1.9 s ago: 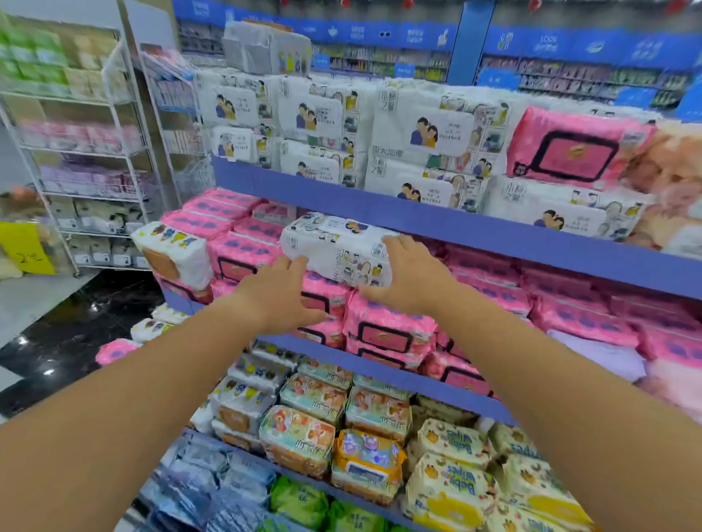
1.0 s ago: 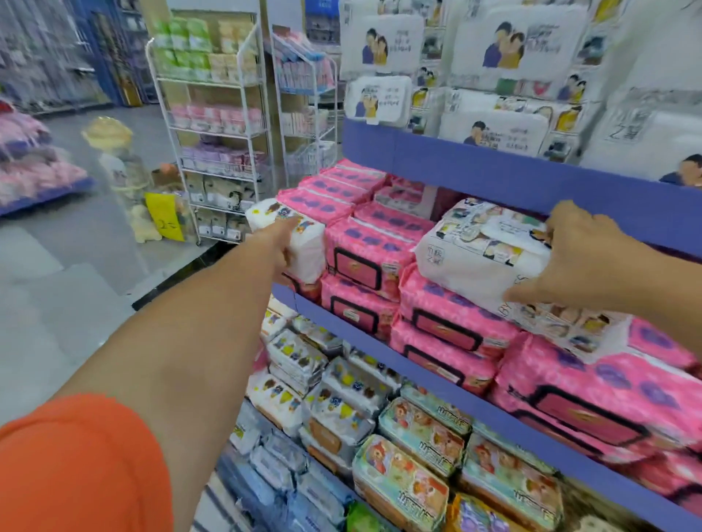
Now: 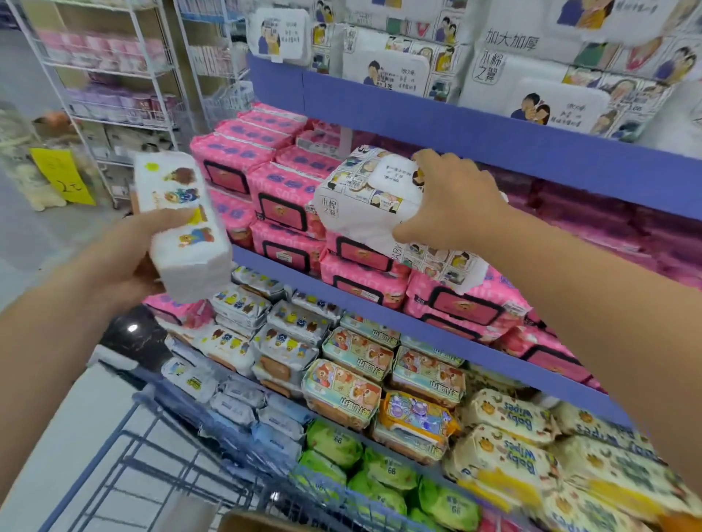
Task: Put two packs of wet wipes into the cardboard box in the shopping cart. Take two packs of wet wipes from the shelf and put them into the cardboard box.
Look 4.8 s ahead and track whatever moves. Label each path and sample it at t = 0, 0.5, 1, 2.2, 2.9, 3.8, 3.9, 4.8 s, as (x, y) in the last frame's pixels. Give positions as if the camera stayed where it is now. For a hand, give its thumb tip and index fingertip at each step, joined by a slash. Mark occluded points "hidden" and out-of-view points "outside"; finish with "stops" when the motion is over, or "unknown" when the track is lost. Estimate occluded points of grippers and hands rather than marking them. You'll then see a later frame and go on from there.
white wipes pack with family illustration: (393, 216) (389, 479) outside outside stops
white wipes pack with brown lid: (181, 225) outside outside outside stops
left hand: (201, 223)/(205, 216) outside/(246, 509) outside outside outside outside outside outside
right hand: (394, 235)/(416, 171) (387, 503)/(421, 430) outside outside outside outside outside outside

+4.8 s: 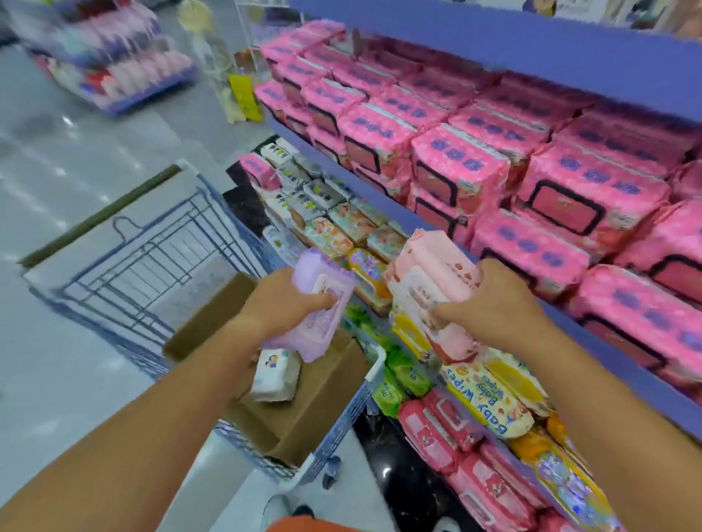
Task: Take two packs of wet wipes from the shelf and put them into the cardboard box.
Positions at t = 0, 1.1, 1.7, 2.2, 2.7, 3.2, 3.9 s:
lavender wipes pack: (316, 304) (243, 369) (248, 367) hidden hidden hidden hidden
pale pink wipes pack: (437, 291) (312, 369) (302, 355) (299, 368) stops
left hand: (329, 298)/(297, 304) (253, 358)/(244, 358) (245, 362)/(247, 353) unknown
right hand: (418, 317)/(451, 295) (289, 366)/(320, 364) (278, 363)/(302, 351) (267, 416)/(297, 408) outside outside unknown

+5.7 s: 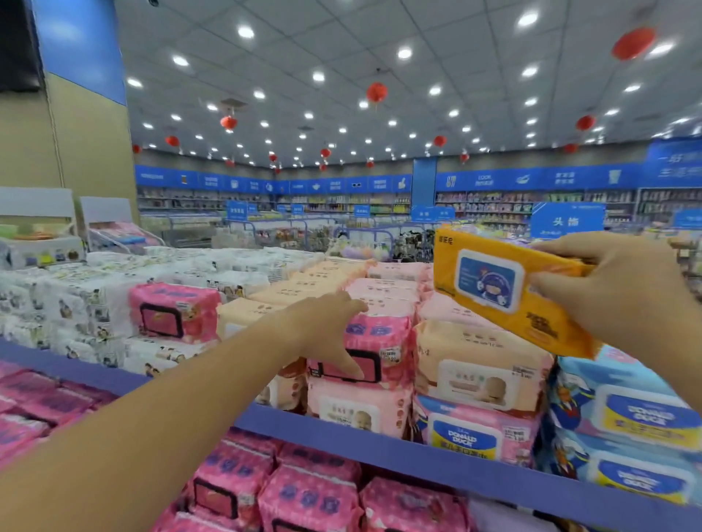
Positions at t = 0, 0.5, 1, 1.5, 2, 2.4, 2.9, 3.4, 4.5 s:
orange wipes pack with blue lid: hidden (482, 309) (445, 319) outside outside outside outside outside hidden
bright pink wipes pack with black-rimmed lid: hidden (373, 347) (321, 327) outside outside outside outside outside hidden

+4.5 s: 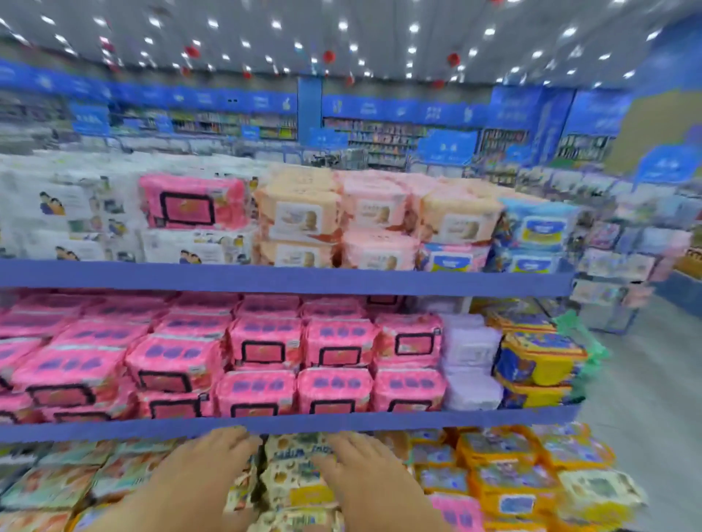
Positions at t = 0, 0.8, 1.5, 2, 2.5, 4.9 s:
bright pink wipes pack with black-rimmed lid: (193, 202) (193, 202) (217, 200) (206, 189) (192, 175) hidden
left hand: (271, 485)/(281, 422) (273, 215)/(260, 171) (220, 223)/(202, 184) unknown
right hand: (327, 501)/(326, 488) (387, 254)/(385, 218) (380, 217)/(373, 209) unknown

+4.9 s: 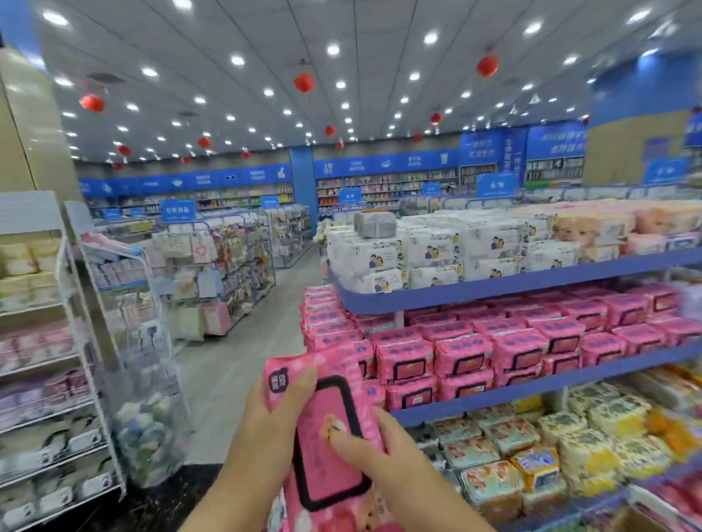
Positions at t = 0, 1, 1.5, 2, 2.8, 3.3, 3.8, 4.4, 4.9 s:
bright pink wipes pack with black-rimmed lid: (327, 439) (411, 238) (448, 246) outside outside outside stops
grey wipes pack with brown lid: (375, 224) (378, 225) (438, 295) (557, 435) outside outside outside stops
left hand: (317, 357)/(308, 364) (391, 223)/(380, 210) unknown
right hand: (317, 439)/(319, 405) (393, 228)/(390, 234) (427, 239)/(431, 240) outside outside outside outside outside outside

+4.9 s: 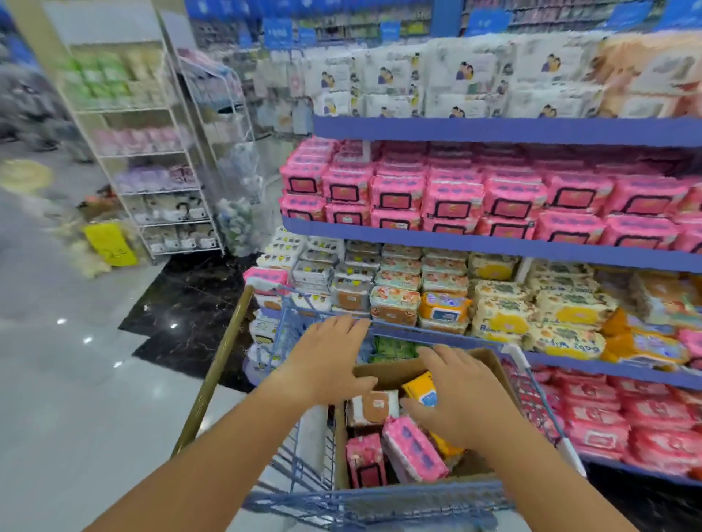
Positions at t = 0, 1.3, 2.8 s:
bright pink wipes pack with black-rimmed lid: (267, 281) (267, 281) (260, 266)
left hand: (380, 373)/(372, 311) (102, 350)/(120, 317) (257, 273)/(267, 261)
right hand: (398, 396)/(415, 347) (156, 333)/(184, 310) (261, 247)/(286, 248)

